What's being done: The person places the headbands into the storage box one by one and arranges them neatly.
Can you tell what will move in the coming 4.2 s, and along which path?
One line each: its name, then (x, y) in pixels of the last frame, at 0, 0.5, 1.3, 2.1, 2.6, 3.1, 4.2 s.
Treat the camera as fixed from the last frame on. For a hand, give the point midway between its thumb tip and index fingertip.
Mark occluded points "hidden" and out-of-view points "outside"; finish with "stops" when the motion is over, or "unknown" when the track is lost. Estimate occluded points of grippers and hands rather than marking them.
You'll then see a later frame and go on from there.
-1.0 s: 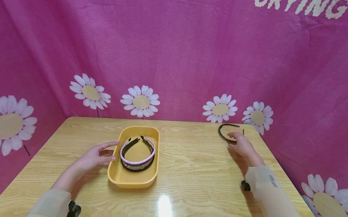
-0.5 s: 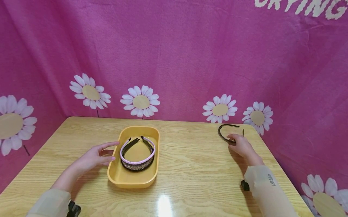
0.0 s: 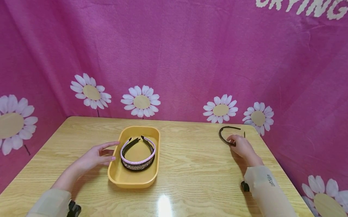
thin dark beaded headband: (222, 137) (222, 138) (224, 137) (222, 132) (223, 126) (220, 121) (206, 119)
right hand: (229, 142) (229, 143) (229, 140) (230, 136) (231, 131) (231, 128) (220, 128)

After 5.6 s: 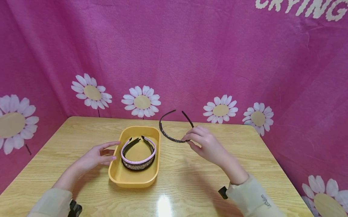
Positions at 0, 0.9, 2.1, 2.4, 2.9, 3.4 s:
thin dark beaded headband: (167, 137) (146, 151) (132, 160) stops
right hand: (187, 140) (167, 149) (153, 155) stops

